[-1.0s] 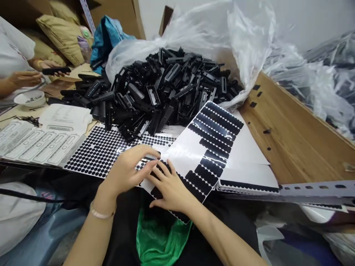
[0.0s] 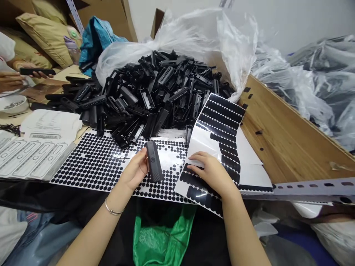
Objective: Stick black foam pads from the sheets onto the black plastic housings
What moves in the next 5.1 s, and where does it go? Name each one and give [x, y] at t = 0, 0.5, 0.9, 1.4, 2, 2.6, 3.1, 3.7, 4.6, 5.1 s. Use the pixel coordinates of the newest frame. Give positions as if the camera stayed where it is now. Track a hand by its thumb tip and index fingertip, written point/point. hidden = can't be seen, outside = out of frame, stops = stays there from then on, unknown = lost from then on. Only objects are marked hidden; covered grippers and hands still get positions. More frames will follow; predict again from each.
sheet of oblong black foam pads: [212, 151] [211, 153] [197, 156] stops
black plastic housing: [154, 161] [153, 159] [159, 157] [158, 152] [167, 177] [165, 181] [165, 179] [163, 179] [162, 179] [156, 179]
oblong black foam pad: hidden [189, 168] [192, 156] [174, 158] [174, 164] [173, 165] [172, 163] [170, 163] [169, 163] hidden
left hand: [148, 147]/[150, 147] [146, 151]/[149, 148] [158, 158]/[153, 156] [157, 154]/[152, 156] [173, 172]/[175, 161] [172, 176]/[173, 162] [171, 173]/[171, 159] [170, 172]/[171, 159] [169, 173]/[168, 160] [165, 166]/[167, 157]
right hand: [187, 165]/[185, 162] [183, 169]/[184, 167] [194, 151]/[193, 157] [180, 154]/[180, 160] [180, 158]/[181, 166] [176, 161]/[178, 167] [175, 159]/[176, 166] [173, 159]/[175, 166] [172, 160]/[173, 165] [170, 162]/[166, 162]

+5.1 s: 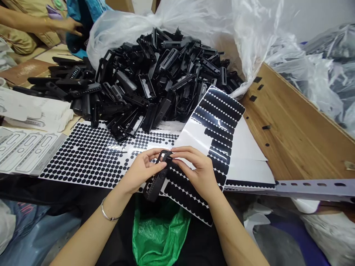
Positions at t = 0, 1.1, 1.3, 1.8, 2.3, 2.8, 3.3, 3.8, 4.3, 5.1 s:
black plastic housing: [158, 176] [162, 171] [155, 164] [143, 141] [150, 143] [155, 145] [159, 146] [159, 146] [162, 150] [165, 155]
left hand: [168, 162]/[170, 152] [168, 162]/[170, 146] [163, 161]/[162, 142] [138, 137]/[136, 130] [145, 138]/[143, 130] [151, 140]/[153, 135] [151, 141]/[154, 136] [152, 142]/[155, 138] [155, 145]/[161, 144] [158, 144]/[164, 145]
right hand: [174, 158]/[169, 158] [171, 156]/[171, 145] [167, 151]/[163, 146] [164, 143]/[160, 142] [169, 140]/[168, 143] [166, 145]/[166, 151] [162, 146]/[162, 149] [162, 147]/[165, 152] [160, 153]/[157, 146] [159, 154]/[159, 149]

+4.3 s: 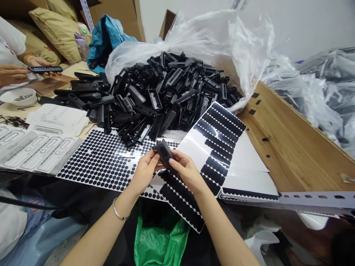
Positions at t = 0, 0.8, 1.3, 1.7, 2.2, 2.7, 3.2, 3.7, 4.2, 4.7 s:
black plastic housing: [167, 157] [170, 161] [147, 135] stops
black plastic housing: hidden hidden [129, 144] [137, 138] [173, 163] [165, 154] [164, 157] [162, 157] [163, 159] [168, 162]
left hand: [162, 151]/[166, 151] [164, 151]/[169, 152] [137, 149]/[134, 141] [138, 148]/[134, 139] [167, 160]/[162, 145] [174, 162]/[169, 156] [176, 164]/[168, 159] [174, 164]/[166, 160] [177, 170]/[167, 164] [179, 175]/[172, 168]
right hand: [167, 159]/[163, 152] [166, 159]/[165, 155] [149, 222]/[146, 205] [160, 165]/[155, 166] [170, 157]/[168, 158] [172, 158]/[172, 163] [171, 157]/[172, 162] [168, 158]/[171, 161] [170, 162]/[173, 165] [169, 169]/[177, 161]

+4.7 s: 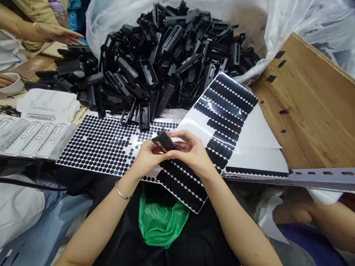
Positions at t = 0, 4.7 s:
left hand: [178, 156]/[170, 149] [150, 146]/[148, 130]
right hand: [165, 150]/[175, 141] [185, 142]/[177, 133]

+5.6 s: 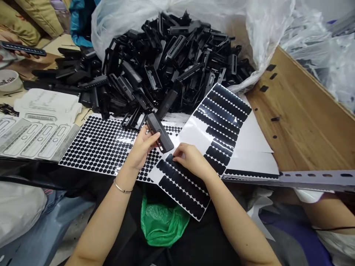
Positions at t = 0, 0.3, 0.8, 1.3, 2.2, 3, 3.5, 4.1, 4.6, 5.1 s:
sheet of oblong black foam pads: [202, 148] [205, 153] [198, 157] stops
black plastic housing: [159, 133] [165, 138] [164, 150] [167, 155] [167, 157] [166, 157] [166, 156] [165, 158] [165, 159] [156, 145]
oblong black foam pad: [170, 158] [176, 158] [181, 162] [182, 156] hidden hidden hidden hidden hidden [188, 156]
left hand: [162, 131]/[159, 127] [168, 137]/[168, 130] [171, 145]/[172, 145] [173, 152]/[173, 153] [173, 154]/[171, 157] [173, 153]/[170, 157] [173, 153]/[168, 160] [172, 153]/[169, 159] [172, 155]/[168, 160] [162, 138]/[160, 142]
right hand: [174, 158]/[174, 159] [178, 157]/[180, 160] [186, 155]/[188, 162] [184, 153]/[186, 157] [182, 154]/[184, 158] [182, 155]/[184, 157] [181, 154]/[183, 158] [180, 156]/[181, 159] [181, 156]/[181, 161] [191, 152]/[193, 156]

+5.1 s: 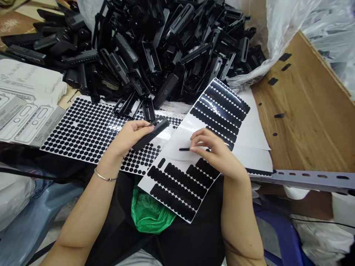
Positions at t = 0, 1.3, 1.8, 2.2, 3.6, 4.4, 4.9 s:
black plastic housing: [151, 135] [146, 121] [150, 125] [163, 127] [163, 129] [164, 130] [164, 135]
oblong black foam pad: [185, 149] [173, 147] [173, 147] [173, 147] [173, 147] hidden hidden
left hand: [157, 128]/[155, 132] [148, 116]/[147, 119] [154, 117]/[151, 121] [165, 127]/[159, 122] [168, 131]/[159, 124] [170, 133]/[161, 126] [167, 137]/[163, 129]
right hand: [188, 144]/[189, 149] [175, 127]/[172, 126] [168, 125]/[167, 125] [175, 121]/[176, 124] [165, 128]/[168, 130] [167, 130]/[170, 133] [163, 131]/[158, 124]

